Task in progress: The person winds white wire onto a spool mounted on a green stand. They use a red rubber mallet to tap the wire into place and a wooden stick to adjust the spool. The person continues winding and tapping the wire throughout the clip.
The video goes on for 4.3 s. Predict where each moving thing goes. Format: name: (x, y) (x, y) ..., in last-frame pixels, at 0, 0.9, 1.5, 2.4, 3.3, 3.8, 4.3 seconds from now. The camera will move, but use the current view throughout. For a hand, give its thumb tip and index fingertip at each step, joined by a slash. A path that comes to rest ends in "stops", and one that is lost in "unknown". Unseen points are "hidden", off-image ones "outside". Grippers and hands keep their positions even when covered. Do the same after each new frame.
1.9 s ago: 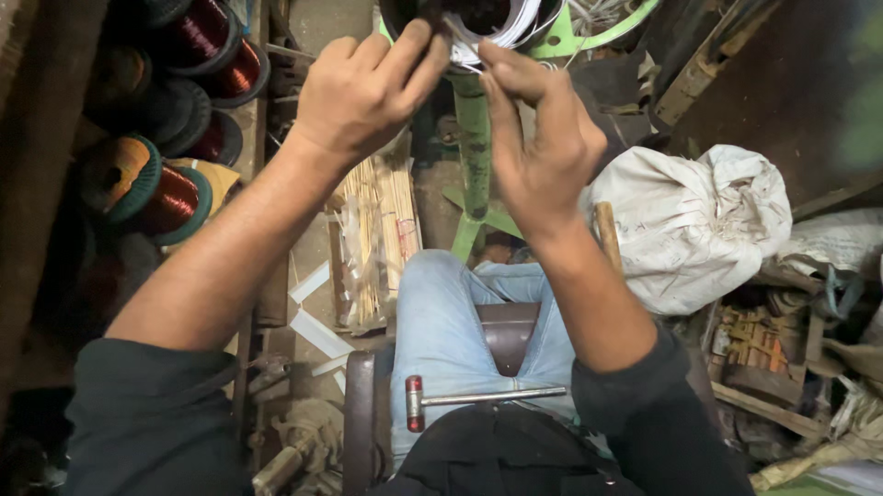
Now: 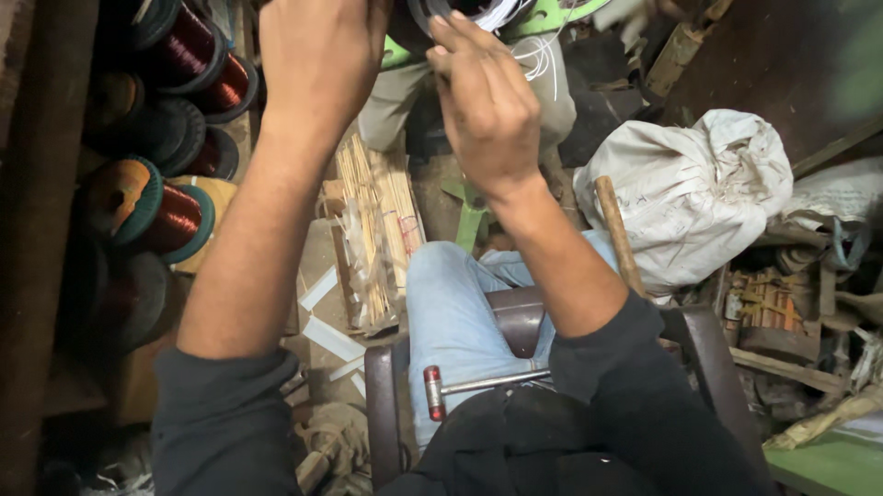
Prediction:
thin bamboo sliver: hidden hidden hidden (383, 9) (385, 7) (439, 166) (473, 266)
right hand: (438, 61)/(440, 41) (470, 42)/(478, 31) (442, 56)/(438, 27) unknown

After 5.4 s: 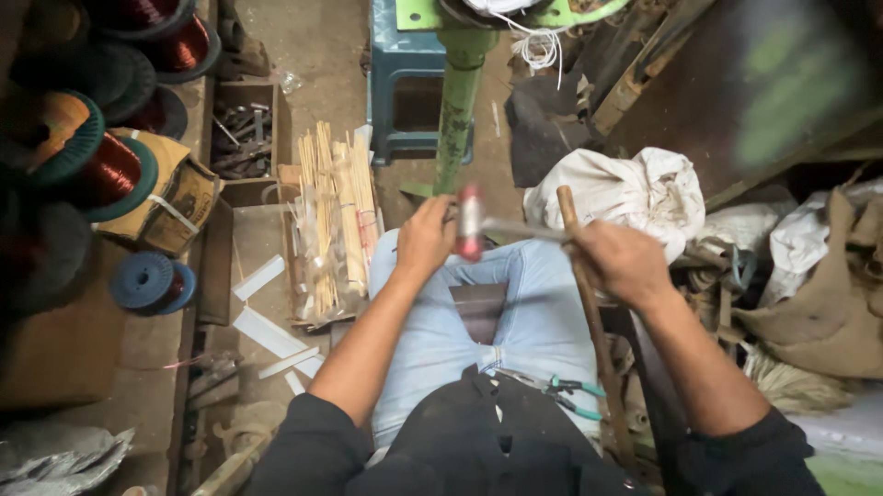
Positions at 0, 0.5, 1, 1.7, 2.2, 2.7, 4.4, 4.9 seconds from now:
red mallet with metal handle: (508, 229) (534, 127) (520, 35) (543, 82) (507, 15) (547, 58) (476, 366) (476, 366)
thin bamboo sliver: hidden (438, 235) (442, 237) (439, 235) (436, 235) hidden (534, 298) (545, 294)
left hand: (455, 220)/(455, 201) (469, 227)/(469, 212) (473, 229)/(471, 211) (469, 227)/(471, 213) (469, 225)/(471, 214) (455, 207)/(448, 191) unknown
right hand: (569, 254)/(569, 233) (539, 116)/(551, 110) (512, 97)/(516, 88) (506, 110)/(511, 92) (490, 99)/(494, 98) (510, 144)/(504, 145) (535, 301)/(532, 295) (536, 293)/(535, 285)

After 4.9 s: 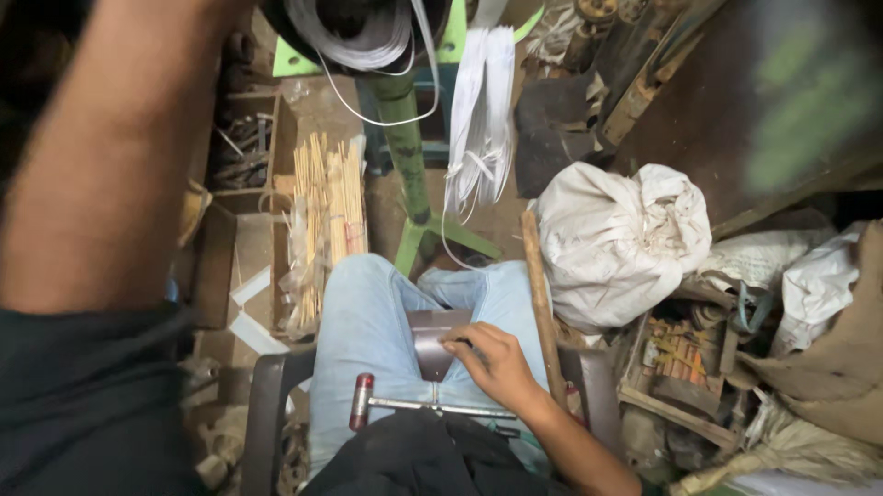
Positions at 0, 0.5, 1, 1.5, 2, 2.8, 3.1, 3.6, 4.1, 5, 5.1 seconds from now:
red mallet with metal handle: (411, 405) (411, 405) (411, 405) (411, 405) (411, 405) (411, 405) (411, 405) (411, 405) (408, 408) (504, 208) (479, 137)
thin bamboo sliver: (466, 346) (442, 282) (408, 193) (357, 60) (345, 66) (345, 62) (345, 60) (370, 68) stops
right hand: (449, 346)/(449, 338) (484, 321)/(494, 316) (336, 84)/(345, 80) (384, 86)/(393, 85) (370, 105)/(355, 98) (354, 94)/(339, 84) (369, 90)/(362, 87) (396, 197)/(377, 187) (438, 438)/(446, 419) (465, 200)/(464, 187) (469, 196)/(469, 185)

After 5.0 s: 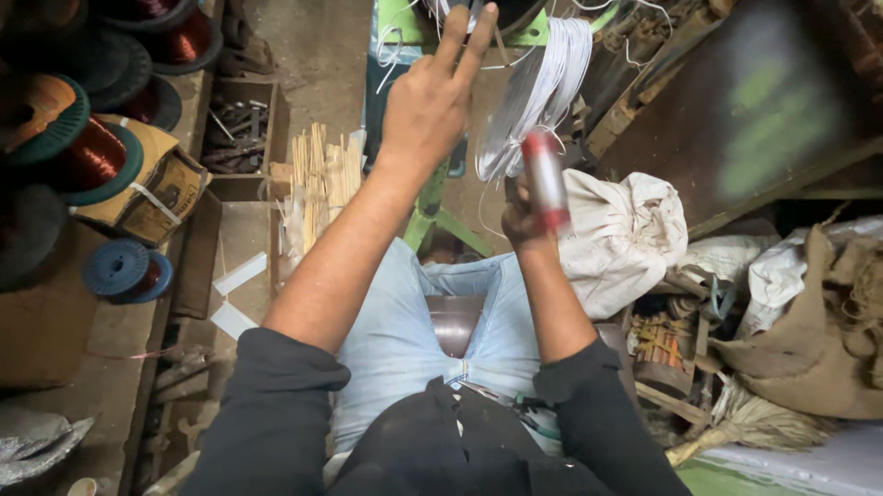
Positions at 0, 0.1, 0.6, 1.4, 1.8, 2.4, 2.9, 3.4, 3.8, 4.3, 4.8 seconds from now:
red mallet with metal handle: (542, 190) (524, 125) (537, 189) (545, 132) (527, 143) (523, 109) (568, 103) (516, 63) (526, 41) (527, 190) (613, 229)
dark motor housing wound with white wire: (486, 8) (486, 8) (486, 8) (486, 8) (486, 8) (486, 8) (486, 8) (486, 8) (486, 8) outside outside
left hand: (455, 81)/(487, 7) (454, 83)/(485, 6) (455, 78)/(480, 2) (444, 84)/(467, 18) (449, 94)/(463, 61) (438, 87)/(456, 44) (442, 88)/(454, 52) (439, 91)/(458, 39) (441, 93)/(454, 53) (514, 77)/(491, 70) unknown
right hand: (521, 176)/(520, 164) (523, 174)/(523, 164) (518, 159)/(524, 138) (527, 145)/(530, 137) (526, 144)/(528, 124) (527, 132)/(534, 129) (536, 124)/(537, 110) (534, 124)/(541, 105) (535, 116)/(541, 113) (534, 222)/(536, 215) (558, 219)/(573, 208)

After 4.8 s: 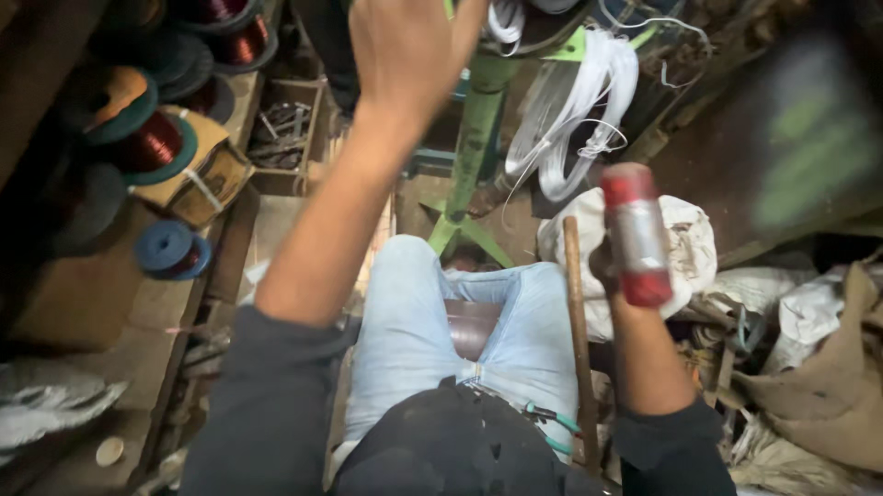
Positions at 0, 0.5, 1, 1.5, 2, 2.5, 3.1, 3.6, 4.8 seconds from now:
red mallet with metal handle: (635, 241) (541, 100) (535, 107) (538, 121) (539, 53) (573, 130) (582, 119) (542, 98) (566, 193)
right hand: (581, 227)/(597, 219) (517, 160)/(514, 163) (522, 141)/(524, 130) (518, 140)/(523, 136) (527, 134)/(529, 126) (541, 142)/(539, 138) (536, 158)/(533, 148) (520, 169)/(513, 166) (573, 252)/(581, 239)

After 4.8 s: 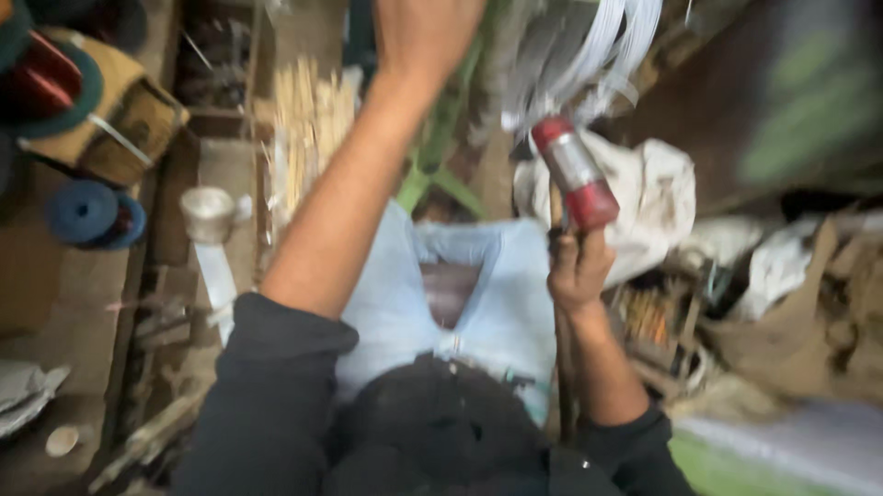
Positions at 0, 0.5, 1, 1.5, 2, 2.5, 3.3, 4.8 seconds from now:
red mallet with metal handle: (577, 186) (626, 269) (524, 287) (445, 365) (427, 379) stops
long wooden stick: (563, 331) (563, 331) (563, 331) (568, 324) (537, 308) (429, 361) (711, 415) (722, 312)
right hand: (568, 233)/(575, 216) (620, 314)/(616, 312) (550, 336)/(554, 323) (550, 305)/(571, 279) (520, 308)/(531, 281) (469, 396)/(478, 389) outside (848, 470)/(867, 433)

